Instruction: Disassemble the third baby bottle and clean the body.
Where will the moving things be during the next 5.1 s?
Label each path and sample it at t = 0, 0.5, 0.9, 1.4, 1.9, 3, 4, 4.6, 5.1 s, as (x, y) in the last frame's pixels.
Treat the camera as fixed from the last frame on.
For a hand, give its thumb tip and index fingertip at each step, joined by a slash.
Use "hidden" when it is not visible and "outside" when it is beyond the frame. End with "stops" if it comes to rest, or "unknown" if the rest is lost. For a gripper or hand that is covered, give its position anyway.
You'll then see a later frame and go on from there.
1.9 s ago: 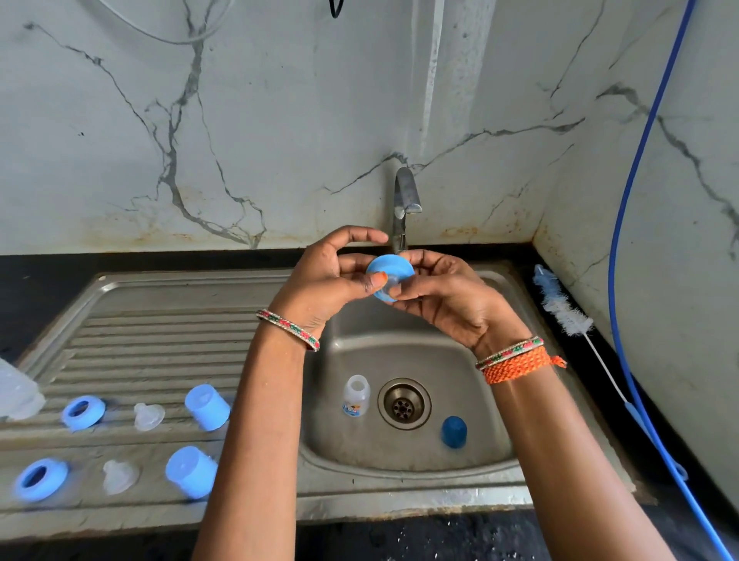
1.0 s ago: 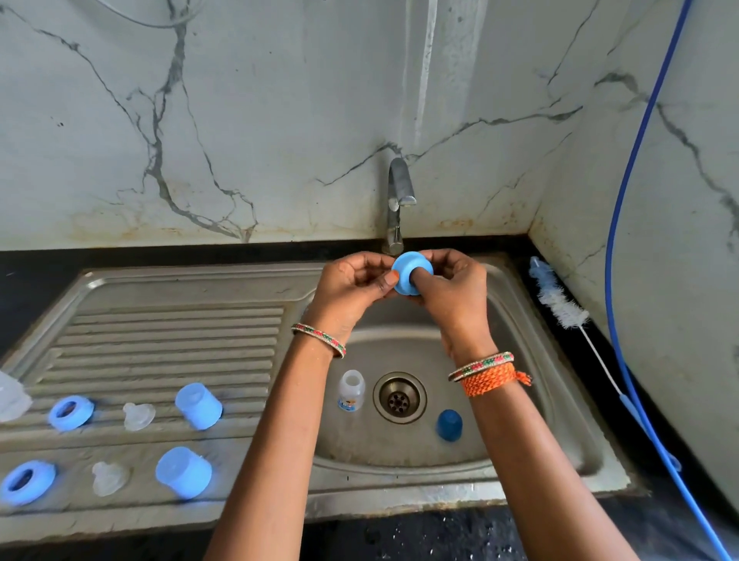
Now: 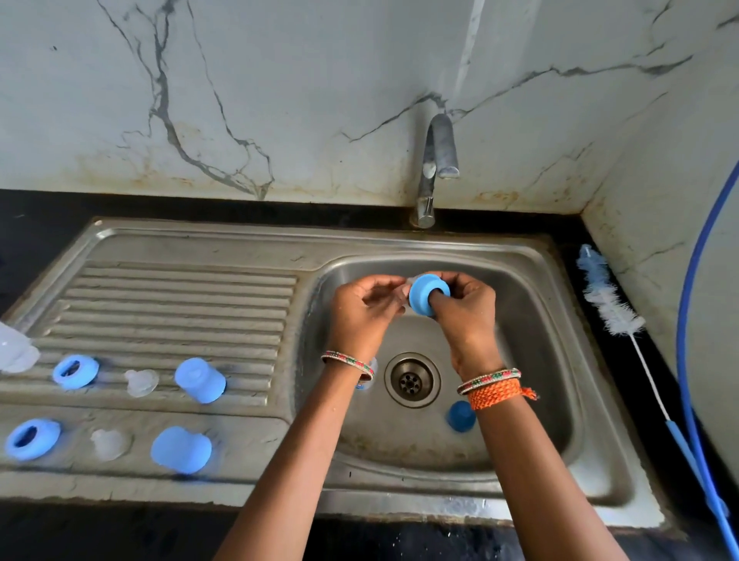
blue bottle screw ring: (428, 295) (437, 301) (444, 307) (406, 318) (403, 332) stops
clear silicone nipple: (405, 290) (412, 287) (403, 291) (379, 306) (377, 324) hidden (363, 335) stops
small clear baby bottle body: (367, 375) (367, 375) (367, 375) (367, 375) (367, 375) (367, 375) (497, 331) (417, 310) (284, 264)
blue and white bottle brush: (643, 361) (643, 361) (643, 361) (643, 361) (643, 361) (643, 361) (635, 344) (500, 297) (485, 259)
left hand: (406, 291)/(406, 284) (396, 286)/(405, 282) (385, 302)/(394, 287) (366, 304)/(372, 297) (367, 324)/(373, 314) (351, 332)/(361, 321) (502, 318)/(502, 336) (412, 293)/(421, 309) (268, 254)/(288, 265)
right hand: (428, 292)/(428, 277) (420, 299)/(413, 279) (420, 295)/(406, 288) (405, 315)/(395, 301) (404, 333)/(393, 321) (408, 325)/(416, 323) (620, 361)/(652, 356) (530, 316)/(513, 307) (518, 260)/(509, 260)

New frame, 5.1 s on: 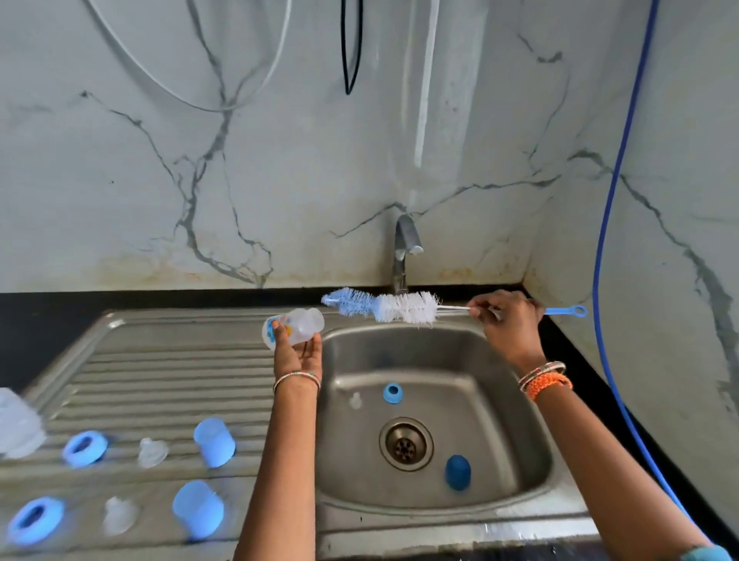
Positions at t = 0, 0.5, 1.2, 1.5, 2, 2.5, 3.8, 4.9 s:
small clear baby bottle body: (293, 327) (306, 320) (277, 316) (291, 312) (288, 325) (283, 347) (283, 337) (296, 338)
blue and white bottle brush: (450, 308) (431, 314) (385, 347) (394, 297) (391, 305) (391, 334) (392, 337) (400, 338)
left hand: (280, 319)/(296, 327) (299, 308)/(315, 317) (277, 307)/(282, 304) (274, 309)/(297, 312) (276, 318)/(297, 326) (274, 326)/(291, 332) (269, 312)/(280, 315) (286, 317)/(300, 321)
right hand: (474, 308)/(468, 308) (459, 312)/(451, 312) (436, 339)/(454, 376) (467, 300)/(462, 294) (463, 303)/(456, 300) (454, 332)/(451, 317) (464, 340)/(462, 364) (471, 338)/(469, 340)

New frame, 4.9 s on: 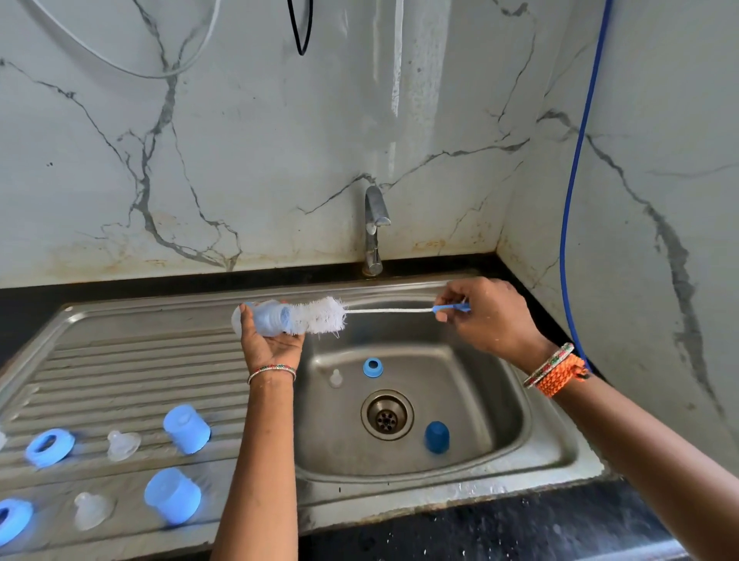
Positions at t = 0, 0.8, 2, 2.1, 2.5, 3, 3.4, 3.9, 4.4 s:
small clear baby bottle body: (264, 319) (274, 309) (257, 307) (266, 312) (269, 305) (273, 313) (272, 317) (274, 322) (293, 332)
blue and white bottle brush: (369, 311) (383, 332) (372, 310) (374, 314) (381, 331) (376, 319) (374, 329) (374, 331) (395, 352)
left hand: (253, 298)/(268, 302) (253, 294)/(268, 293) (232, 304)/(246, 293) (246, 292)/(257, 294) (244, 295)/(264, 288) (265, 299)/(276, 301) (264, 299)/(273, 302) (269, 304)/(279, 303) (289, 315)/(298, 316)
right hand: (439, 307)/(437, 309) (450, 338)/(452, 348) (440, 317)/(448, 324) (456, 296)/(457, 300) (435, 335)/(450, 343) (457, 330)/(450, 338) (441, 343)/(435, 356) (447, 344)/(433, 358) (465, 377)/(458, 395)

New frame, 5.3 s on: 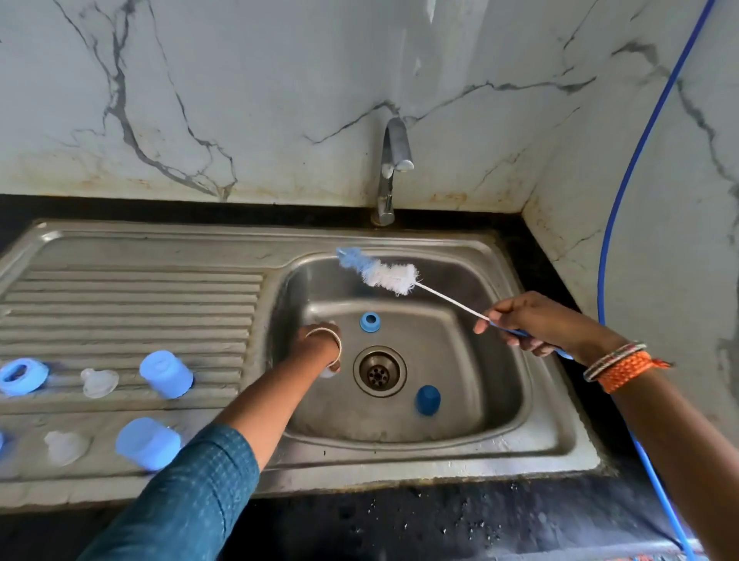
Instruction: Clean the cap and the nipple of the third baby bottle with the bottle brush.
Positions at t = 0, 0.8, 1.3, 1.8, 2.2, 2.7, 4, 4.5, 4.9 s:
blue bottle screw ring: (369, 322) (369, 322) (373, 325) (312, 251) (279, 235) (286, 225) (282, 213) stops
small clear baby bottle body: (329, 365) (321, 379) stops
blue and white bottle brush: (439, 295) (415, 283) (398, 255) (408, 264) (415, 266) (416, 254) (411, 264) (409, 283) (407, 291)
left hand: (339, 352)/(330, 348) (365, 339)/(358, 320) (369, 327)/(374, 311) (304, 250)/(313, 251) (262, 229)/(280, 235) (272, 215)/(293, 227) (266, 199)/(287, 211) (260, 199)/(286, 210) (260, 202)/(288, 209)
right hand: (490, 317)/(478, 334) (470, 299)/(466, 292) (446, 274)/(443, 268) (460, 293)/(458, 288) (480, 285)/(477, 284) (484, 280)/(493, 279) (475, 295)/(481, 326) (482, 307)/(479, 337) (477, 305)/(477, 342)

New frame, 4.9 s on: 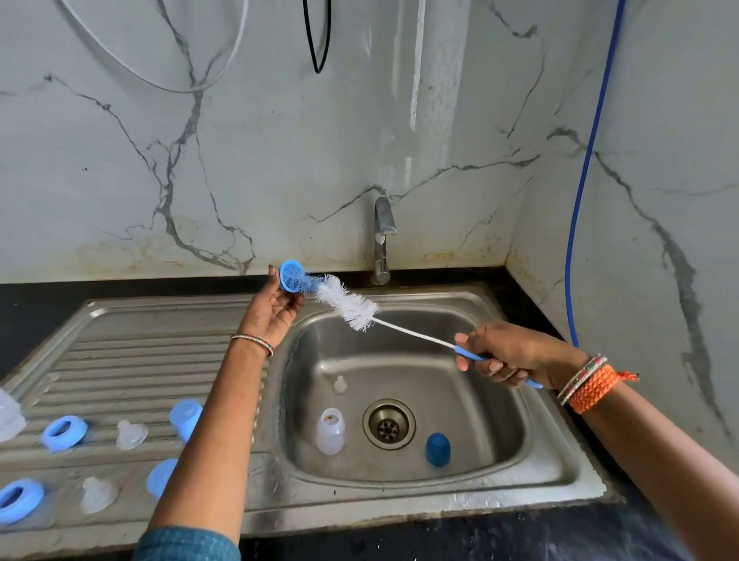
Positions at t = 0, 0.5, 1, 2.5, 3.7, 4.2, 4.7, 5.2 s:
blue bottle screw ring: (292, 275) (285, 283) (277, 280) (267, 273) (263, 283) (199, 295) (365, 354) (376, 372)
blue and white bottle brush: (396, 327) (388, 312) (383, 312) (381, 272) (364, 313) (390, 336) (416, 311) (394, 300)
left hand: (276, 266)/(298, 271) (271, 275)/(288, 281) (262, 272)/(285, 276) (249, 269)/(268, 268) (251, 276)/(267, 275) (189, 297)/(208, 293) (366, 363)/(361, 354) (375, 377)/(373, 359)
right hand: (455, 334)/(459, 366) (449, 332)/(460, 360) (441, 331)/(444, 353) (445, 284)/(451, 286) (428, 315)/(425, 332) (465, 366)/(476, 377) (454, 326)/(451, 349) (427, 314)/(422, 333)

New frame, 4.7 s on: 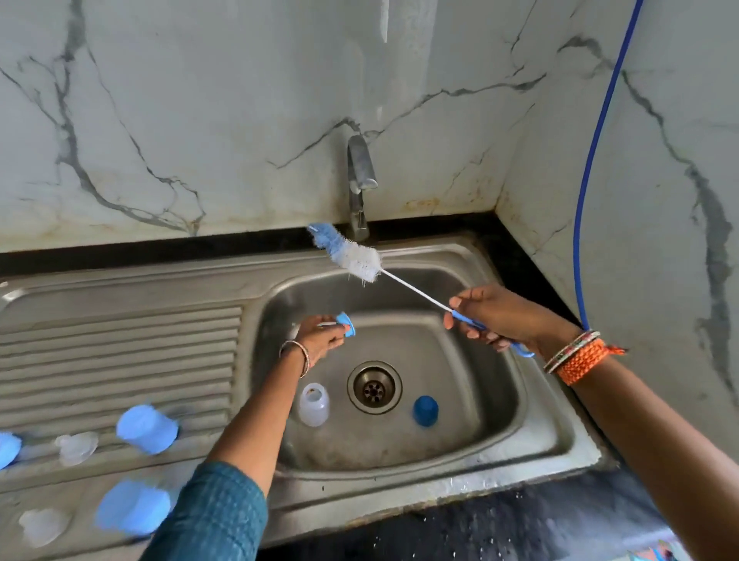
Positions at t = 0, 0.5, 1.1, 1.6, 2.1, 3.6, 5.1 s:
blue bottle screw ring: (345, 325) (357, 334) (350, 346) stops
clear silicone nipple: hidden hidden (330, 319) (280, 261) (277, 265) (245, 248) (231, 259)
blue and white bottle brush: (404, 283) (376, 266) (379, 272) (436, 286) (421, 282) (374, 337) (385, 295)
left hand: (346, 333)/(341, 325) (357, 340)/(353, 320) (330, 321)/(324, 321) (283, 251)/(279, 256) (281, 255)/(284, 247) (237, 234)/(250, 233) (259, 236)/(259, 243)
right hand: (449, 299)/(446, 327) (415, 281)/(410, 304) (419, 292)/(419, 307) (502, 305)/(487, 296) (514, 310)/(491, 297) (450, 351)/(451, 368) (452, 325)/(451, 340)

